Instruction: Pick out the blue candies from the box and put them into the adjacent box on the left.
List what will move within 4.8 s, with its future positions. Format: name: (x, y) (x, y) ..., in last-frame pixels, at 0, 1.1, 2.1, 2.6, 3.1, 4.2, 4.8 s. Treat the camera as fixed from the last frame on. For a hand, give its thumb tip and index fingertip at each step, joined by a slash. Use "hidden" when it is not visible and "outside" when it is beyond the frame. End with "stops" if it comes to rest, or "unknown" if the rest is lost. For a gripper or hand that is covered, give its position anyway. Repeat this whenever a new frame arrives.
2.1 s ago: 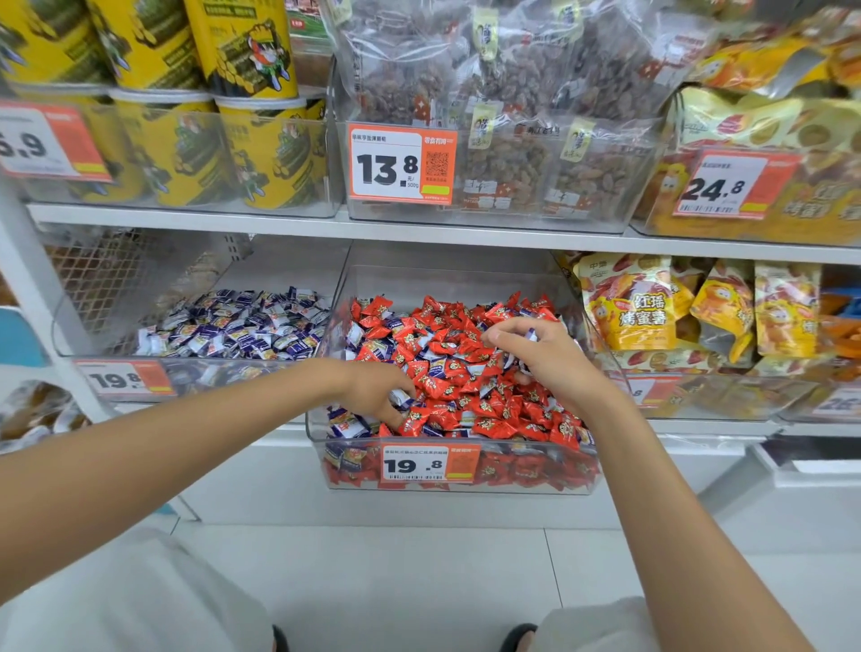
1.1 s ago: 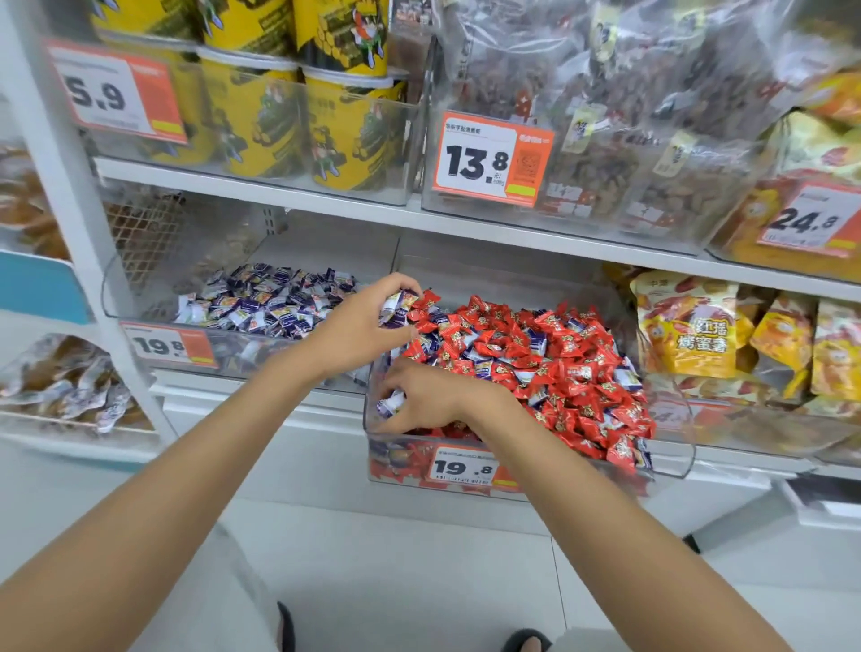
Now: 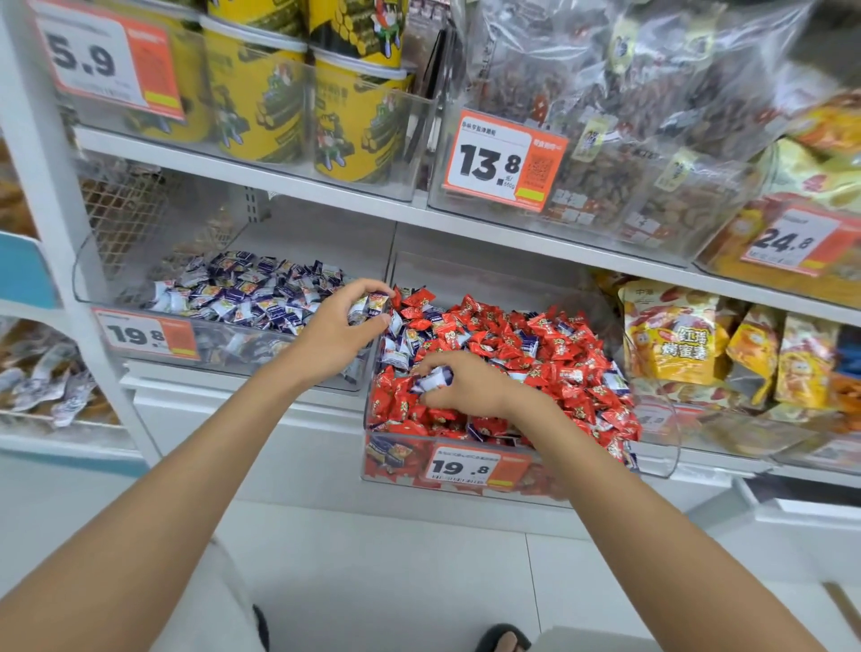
bunch of blue-and-white candies: (369, 308) (432, 388) (469, 320) (454, 310) (499, 350) (504, 312) (484, 287)
bunch of blue-and-white candies: (433, 380) (575, 341) (582, 351) (583, 347) (593, 366) (592, 356) (584, 354)
left hand: (391, 315)/(398, 295) (437, 427)/(434, 402) (495, 346)/(454, 324) (480, 341)/(445, 325) (514, 379)/(521, 355) (532, 342)/(508, 329) (510, 314)/(494, 303)
right hand: (421, 400)/(417, 383) (541, 346)/(535, 333) (552, 355)/(547, 343) (551, 356)/(545, 344) (573, 370)/(578, 350) (571, 357)/(570, 343) (562, 355)/(560, 344)

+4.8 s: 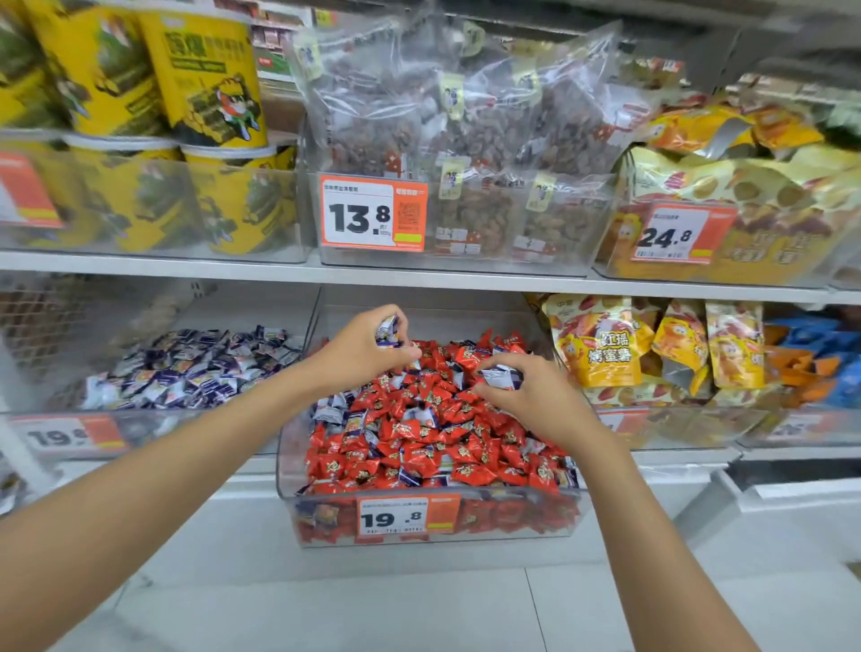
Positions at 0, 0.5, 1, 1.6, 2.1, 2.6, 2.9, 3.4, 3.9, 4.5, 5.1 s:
bunch of blue-and-white candies: (389, 331) (140, 336) hidden hidden hidden hidden hidden hidden hidden hidden hidden
bunch of blue-and-white candies: (500, 378) (261, 346) hidden hidden hidden hidden hidden hidden hidden hidden hidden
bunch of blue-and-white candies: hidden hidden hidden hidden hidden (385, 366) (403, 355) (478, 333) (492, 349) (483, 359) (365, 347)
bunch of blue-and-white candies: hidden hidden hidden hidden hidden hidden hidden (392, 374) (402, 370) (367, 353) (262, 339)
red wrapped candy: hidden hidden hidden hidden hidden hidden hidden hidden hidden (394, 341) (340, 354)
left hand: (420, 351)/(400, 344) (155, 348)/(146, 342) (152, 362)/(159, 354) (302, 392)/(308, 367) (305, 392)/(319, 368) (307, 389)/(317, 368) (306, 394)/(319, 368) (406, 385)/(381, 342) (414, 393)/(393, 349) (386, 378)/(390, 327) (276, 354)/(279, 340)
right hand: (477, 383)/(478, 372) (227, 362)/(244, 341) (260, 348)/(253, 330) (328, 439)/(329, 406) (396, 383)/(387, 357) (385, 373)/(384, 370) (406, 361)/(412, 368) (480, 337)/(485, 348) (492, 352)/(497, 359) (483, 362)/(490, 371) (369, 350)/(377, 360)

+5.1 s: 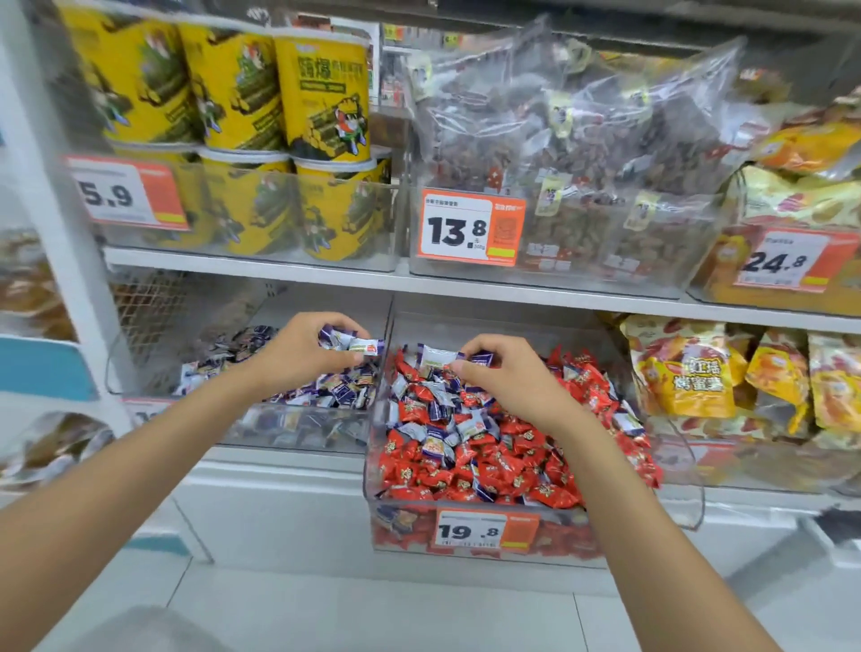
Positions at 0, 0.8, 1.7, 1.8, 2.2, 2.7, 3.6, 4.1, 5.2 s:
red wrapped candy: (420, 362) (347, 376) hidden hidden hidden hidden hidden hidden hidden
bunch of blue-and-white candies: hidden hidden hidden hidden (413, 382) (474, 377) (595, 373) (587, 377) (575, 382)
bunch of blue-and-white candies: hidden hidden hidden hidden hidden hidden (468, 377) (450, 373) (451, 409)
left hand: (362, 358)/(365, 345) (345, 362)/(347, 352) (390, 389)/(388, 358) (391, 391)/(388, 358) (393, 390)/(389, 360) (395, 393)/(388, 358) (475, 389)/(472, 382) (454, 366)/(454, 358) (457, 450)/(447, 417)
right hand: (454, 360)/(460, 371) (441, 373)/(435, 354) (471, 358)/(457, 377) (443, 359)/(429, 372) (393, 399)/(398, 371) (467, 380)/(447, 362) (566, 373)/(573, 376) (557, 380)/(563, 383) (548, 386)/(553, 385)

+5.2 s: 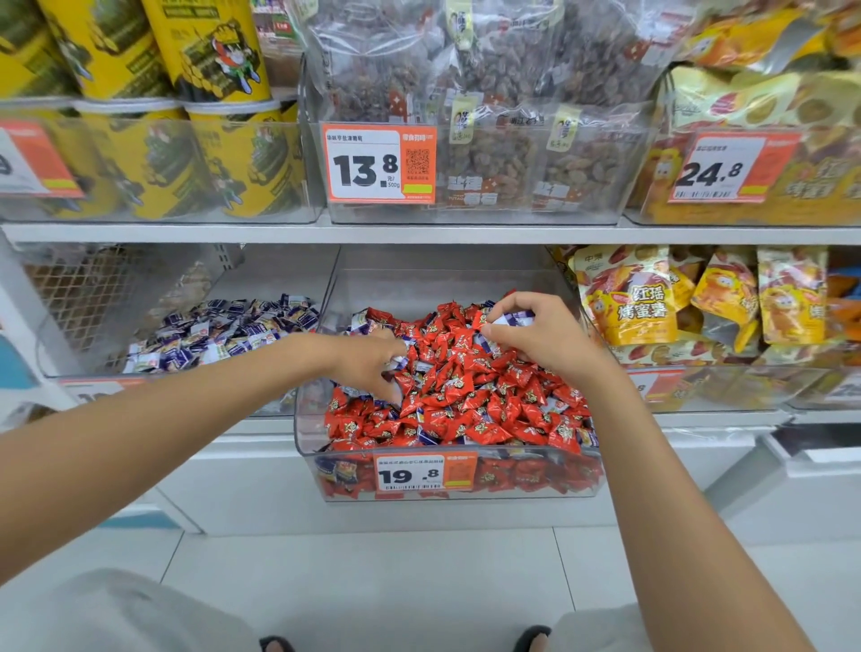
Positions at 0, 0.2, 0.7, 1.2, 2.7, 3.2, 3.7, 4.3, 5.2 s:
bunch of blue-and-white candies: (511, 320) (510, 324) (514, 324) (512, 322) (385, 337) (406, 324) (381, 358) hidden hidden
bunch of blue-and-white candies: (397, 362) (401, 360) (393, 314) (392, 309) (266, 332) (274, 339) (267, 343) hidden hidden
left hand: (404, 400)/(396, 370) (403, 398)/(405, 357) (397, 325)/(405, 307) (413, 329)/(401, 310) (295, 326)/(292, 332) (301, 330)/(301, 338) (296, 336)/(297, 342) (181, 354)/(178, 311) (316, 350)/(321, 332)
right hand: (484, 327)/(490, 326) (483, 330)/(489, 329) (486, 331)/(494, 330) (484, 331)/(491, 329) (366, 354)/(360, 323) (388, 335)/(400, 335) (366, 373)/(368, 372) (231, 340)/(231, 299) (416, 342)/(406, 334)

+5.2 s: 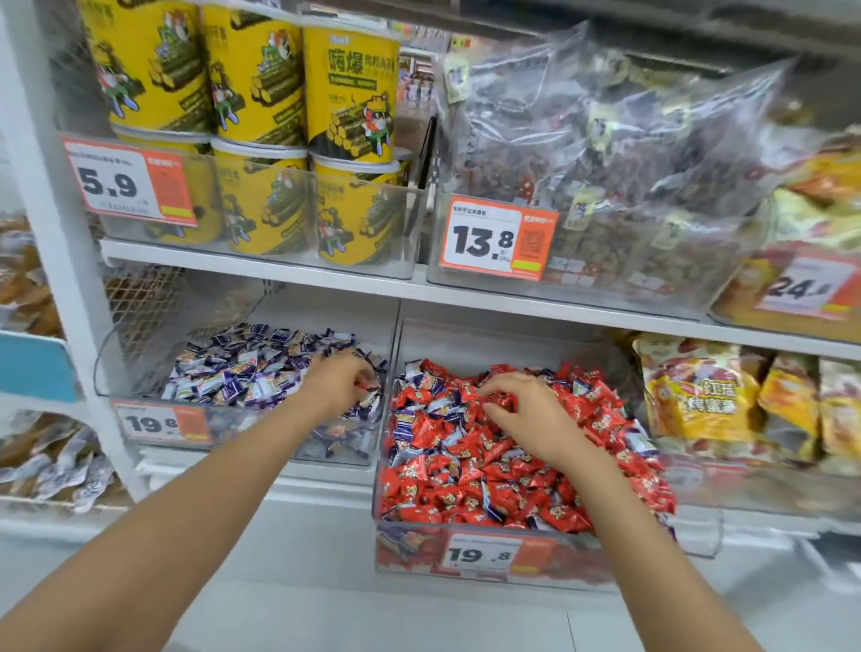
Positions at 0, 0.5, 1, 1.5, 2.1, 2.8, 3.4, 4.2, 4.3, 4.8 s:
bunch of blue-and-white candies: hidden hidden hidden hidden (511, 384) (485, 399) (464, 425) (454, 397) (459, 382) (548, 382)
left hand: (366, 394)/(371, 376) (452, 380)/(446, 350) (401, 377)/(398, 349) (401, 375)/(399, 346) (403, 373)/(399, 346) (406, 457)/(400, 372) (424, 466)/(401, 372) (384, 403)/(394, 360) (386, 406)/(395, 361) (440, 386)/(453, 369)
right hand: (485, 406)/(473, 395) (519, 404)/(504, 395) (408, 440)/(411, 431) (423, 426)/(427, 406) (484, 388)/(488, 395) (480, 409)/(474, 399) (446, 442)/(454, 419) (445, 398)/(464, 405) (454, 382)/(465, 374) (540, 380)/(525, 373)

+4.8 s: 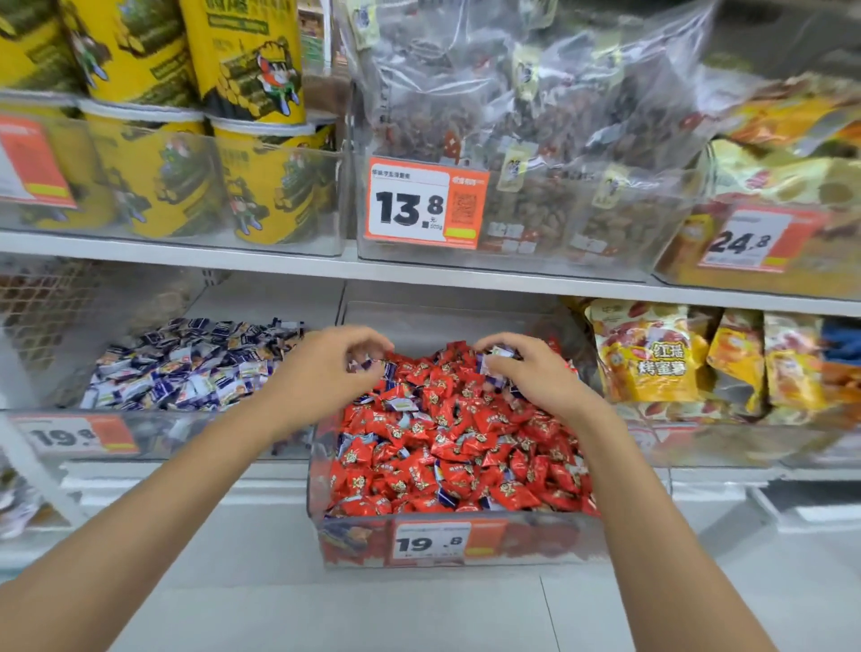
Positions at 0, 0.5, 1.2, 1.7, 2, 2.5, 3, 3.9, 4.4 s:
bunch of blue-and-white candies: (498, 358) (584, 377) (565, 381) (528, 376) (448, 360) (416, 351) (416, 344) (423, 377) (404, 378)
bunch of blue-and-white candies: hidden (413, 347) (399, 337) (388, 329) (307, 324) (313, 334) (315, 344) stops
left hand: (382, 369)/(395, 351) (408, 354)/(416, 344) (403, 379)/(383, 347) (400, 336)/(415, 330) (318, 325)/(334, 311) (329, 332)/(335, 321) (334, 345)/(346, 328) stops
right hand: (490, 356)/(474, 350) (573, 374)/(556, 373) (552, 381)/(534, 373) (514, 378)/(499, 380) (431, 367)/(421, 370) (391, 360)/(399, 362) (382, 348)/(406, 361) (418, 400)/(422, 394) (385, 394)/(392, 389)

